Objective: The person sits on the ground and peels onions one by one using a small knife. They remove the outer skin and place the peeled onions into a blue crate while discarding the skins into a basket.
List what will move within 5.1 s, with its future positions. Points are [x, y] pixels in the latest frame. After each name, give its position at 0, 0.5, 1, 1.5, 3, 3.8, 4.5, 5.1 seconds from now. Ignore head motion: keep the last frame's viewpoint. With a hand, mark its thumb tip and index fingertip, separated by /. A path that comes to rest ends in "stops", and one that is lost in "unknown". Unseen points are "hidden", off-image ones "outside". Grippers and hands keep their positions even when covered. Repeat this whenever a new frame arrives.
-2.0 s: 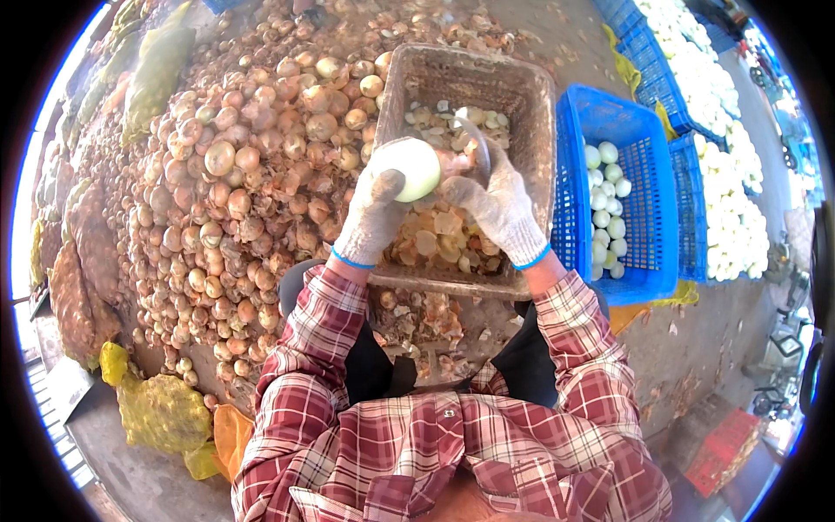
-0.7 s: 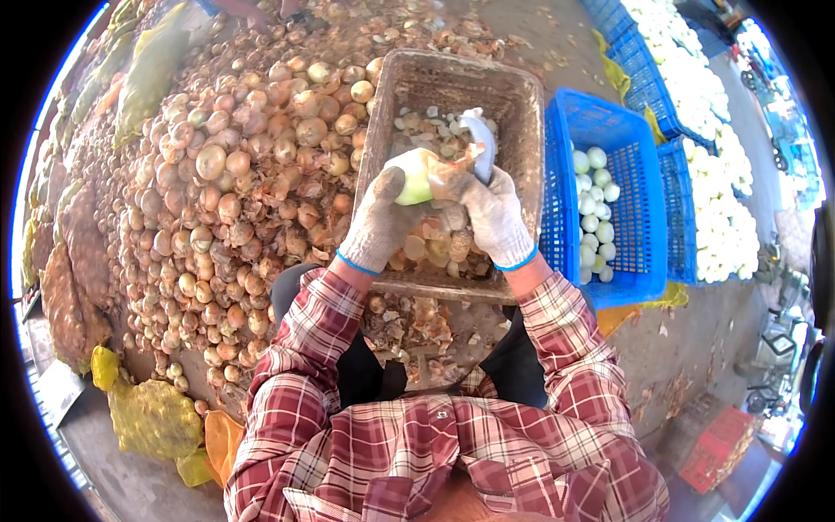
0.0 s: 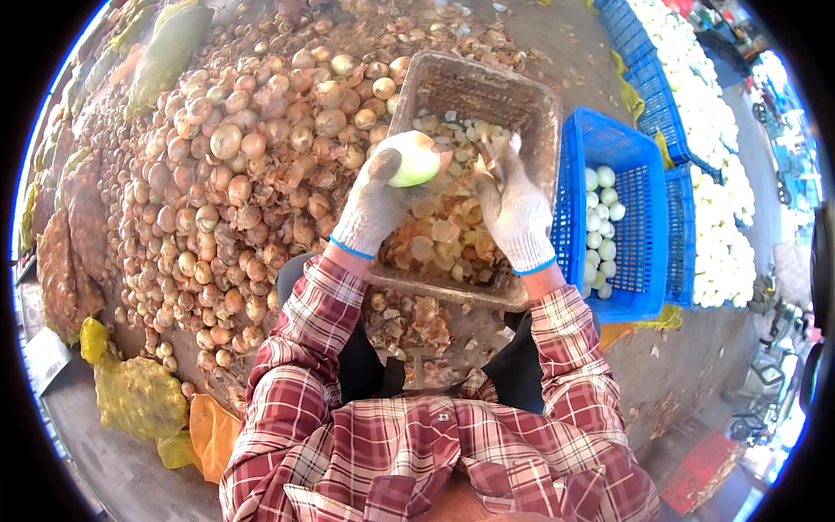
large pale onion: [411, 159] [421, 166] [425, 169] [435, 185] [432, 174] stops
small curved knife: [494, 163] [460, 192] [459, 193] [460, 189] [472, 199] [502, 180] [490, 196] [489, 178]
left hand: [383, 148]/[420, 141] [408, 155]/[431, 149] [414, 158]/[431, 154] [426, 168]/[449, 166] [420, 174]/[441, 149] [421, 172]/[440, 148] [422, 175]/[443, 149] [418, 172]/[445, 159]
right hand: [481, 179]/[495, 158] [474, 205]/[470, 178] [471, 208]/[467, 178] [473, 206]/[469, 173] [481, 213]/[476, 188] [486, 192]/[488, 179] [475, 209]/[474, 186] [469, 184]/[484, 150]

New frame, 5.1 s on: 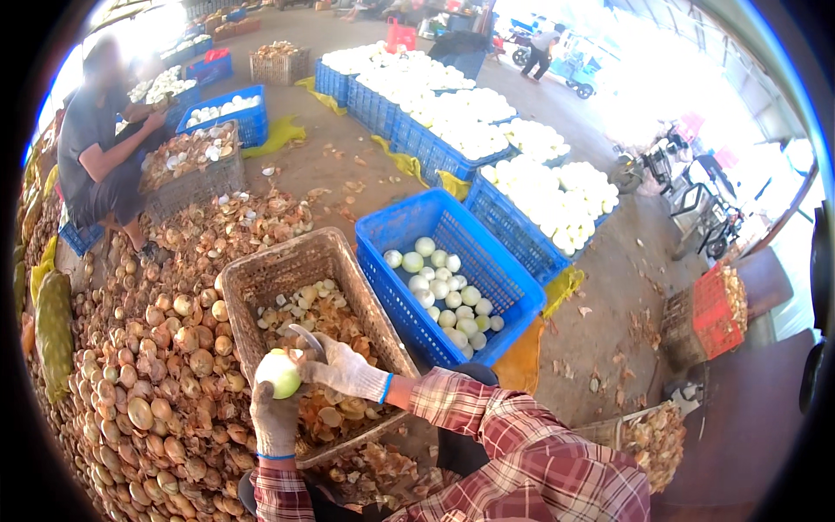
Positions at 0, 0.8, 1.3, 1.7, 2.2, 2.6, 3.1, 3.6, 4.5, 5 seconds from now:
large pale onion: [278, 373] [287, 372] [256, 381] [283, 368] [281, 368] [284, 371] [292, 374] [299, 373] [302, 369] [292, 368]
small curved knife: [313, 346] [318, 334] [351, 327] [317, 347] [331, 339] [313, 367] [330, 347] [342, 319] [331, 366] [352, 398]
left hand: [262, 380]/[278, 353] [272, 371]/[286, 353] [225, 396]/[253, 359] [295, 379]/[267, 353] [261, 378]/[273, 348] [257, 372]/[281, 353] [278, 382]/[285, 353] [291, 382]/[288, 352] [308, 378]/[284, 354] [282, 361]/[291, 354]
right hand: [302, 362]/[298, 328] [308, 351]/[301, 354] [334, 322]/[326, 317] [300, 366]/[298, 345] [324, 343]/[308, 317] [328, 368]/[311, 352] [321, 357]/[312, 333] [330, 331]/[324, 297] [339, 371]/[319, 329] [357, 367]/[360, 357]

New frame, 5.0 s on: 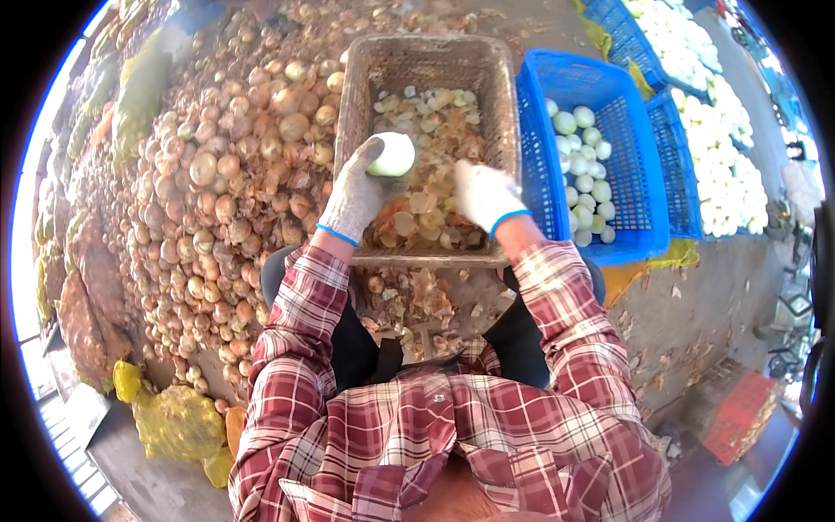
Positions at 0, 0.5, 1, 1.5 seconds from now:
large pale onion: [390, 154] [614, 216] hidden hidden
small curved knife: [440, 213] [443, 260] [445, 306] [370, 338]
left hand: [383, 140]/[396, 139] [480, 184]/[459, 158] [343, 201]/[340, 189] [272, 331]/[272, 339]
right hand: [462, 184]/[470, 177] [430, 216]/[424, 206] [430, 300]/[416, 277] [376, 357]/[373, 348]

